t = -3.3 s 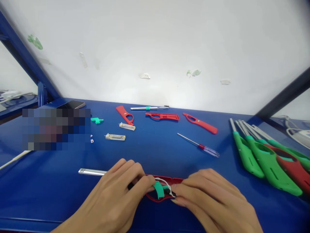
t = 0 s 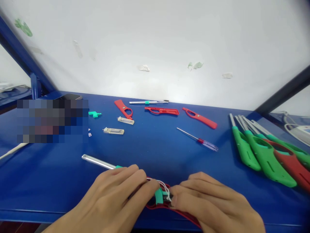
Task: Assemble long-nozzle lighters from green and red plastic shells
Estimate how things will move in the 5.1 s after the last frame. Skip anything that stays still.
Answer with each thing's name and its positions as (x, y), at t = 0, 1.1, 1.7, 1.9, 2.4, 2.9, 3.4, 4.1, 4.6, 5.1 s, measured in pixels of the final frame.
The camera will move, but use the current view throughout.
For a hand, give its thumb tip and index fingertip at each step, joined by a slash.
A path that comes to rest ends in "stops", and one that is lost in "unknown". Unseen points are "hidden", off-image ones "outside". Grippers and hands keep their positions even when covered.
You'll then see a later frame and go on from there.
open red lighter with metal nozzle and green trigger: (154, 193) (153, 189) (152, 186) (152, 185) stops
left hand: (137, 192)/(157, 183) (141, 181)/(158, 180) (130, 182)/(151, 182) (130, 182)/(157, 181) (128, 180)/(157, 175) (131, 179)/(152, 184) (132, 179)/(160, 177) (130, 181)/(163, 172) (128, 182)/(161, 171) (126, 181)/(163, 170)
right hand: (193, 208)/(173, 204) (178, 196)/(166, 192) (168, 194)/(165, 198) (168, 196)/(163, 200) (172, 192)/(164, 202) (173, 190)/(167, 204) (179, 195)/(166, 199) (182, 192)/(168, 191) (185, 195)/(169, 194) (182, 191)/(170, 195)

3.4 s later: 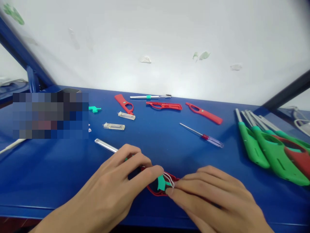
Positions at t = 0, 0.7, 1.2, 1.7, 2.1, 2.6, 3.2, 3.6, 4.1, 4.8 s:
left hand: (133, 176)/(162, 174) (131, 178)/(165, 169) (129, 178)/(163, 168) (127, 177)/(166, 167) (124, 178)/(164, 169) (123, 179)/(165, 170) (125, 178)/(166, 169) (129, 177)/(167, 169) (130, 178)/(167, 171) (135, 174)/(159, 174)
right hand: (184, 195)/(169, 197) (188, 192)/(171, 189) (191, 196)/(173, 192) (188, 191)/(174, 194) (187, 193)/(172, 192) (186, 191)/(171, 192) (181, 188)/(170, 190) (183, 189)/(172, 187) (180, 188)/(170, 186) (180, 188)/(169, 185)

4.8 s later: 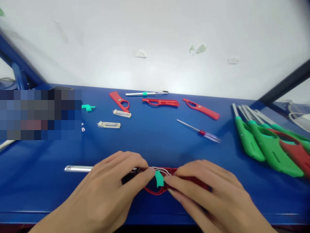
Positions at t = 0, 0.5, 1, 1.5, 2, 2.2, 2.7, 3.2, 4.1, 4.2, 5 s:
open red lighter with metal nozzle and green trigger: (152, 177) (152, 178) (151, 178) (150, 178) (149, 178) (148, 178) (146, 180) (145, 181) (142, 180) stops
left hand: (130, 172)/(155, 172) (134, 178)/(155, 184) (135, 184)/(155, 181) (129, 182)/(148, 188) (140, 186)/(152, 177) (140, 185)/(152, 174) (141, 195)/(153, 185) (130, 184)/(154, 183) (138, 189)/(147, 162) (139, 193)/(146, 162) (125, 175)/(143, 176)
right hand: (176, 186)/(165, 182) (187, 186)/(169, 184) (207, 205)/(174, 189) (178, 202)/(168, 195) unknown

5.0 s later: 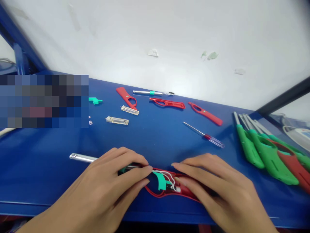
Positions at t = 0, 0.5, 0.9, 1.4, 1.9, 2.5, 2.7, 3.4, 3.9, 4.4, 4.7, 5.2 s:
open red lighter with metal nozzle and green trigger: (154, 177) (154, 175) (158, 172) stops
left hand: (137, 172)/(155, 174) (142, 172)/(156, 172) (136, 168)/(146, 163) (131, 164)/(151, 167) (135, 162)/(150, 168) (136, 163)/(153, 164) (134, 165)/(152, 165) (136, 165)/(153, 163) (136, 166)/(152, 162) (136, 166)/(151, 165) stops
right hand: (185, 174)/(174, 169) (185, 175)/(172, 170) (190, 168)/(177, 170) (189, 167)/(173, 166) (187, 170)/(166, 170) (187, 168)/(166, 167) (188, 169)/(167, 166) (186, 169)/(166, 168) (185, 170)/(165, 166) stops

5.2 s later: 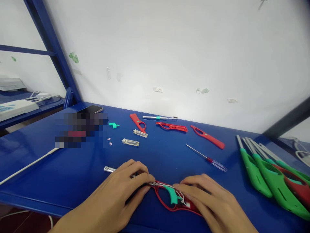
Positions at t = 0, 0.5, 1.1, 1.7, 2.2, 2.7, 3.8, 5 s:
open red lighter with metal nozzle and green trigger: (164, 192) (163, 189) (162, 187) (162, 187) (161, 189) (157, 187) stops
left hand: (146, 184)/(160, 183) (147, 178)/(155, 184) (153, 187)/(153, 171) (153, 188)/(153, 171) (152, 188)/(152, 175) outside (89, 194)/(92, 185) unknown
right hand: (188, 191)/(170, 187) (186, 187)/(170, 186) (183, 188)/(174, 188) (184, 190)/(174, 190) (199, 187)/(183, 176) outside outside/(243, 216) unknown

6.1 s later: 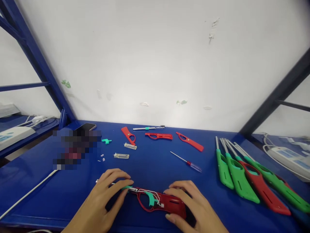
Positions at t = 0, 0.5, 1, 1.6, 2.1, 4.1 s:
tiny white plastic part: (102, 155) (102, 155) (102, 155) (102, 155) (102, 155) (93, 142)
left hand: (125, 186)/(133, 181) (128, 190)/(137, 187) (130, 195)/(138, 192) (126, 191)/(134, 186) (103, 159)/(100, 153) (97, 134)/(96, 132)
right hand: (170, 210)/(164, 194) (173, 203)/(168, 198) (174, 203)/(168, 199) (174, 204)/(169, 200) (178, 199)/(171, 188) (128, 158)/(129, 148)

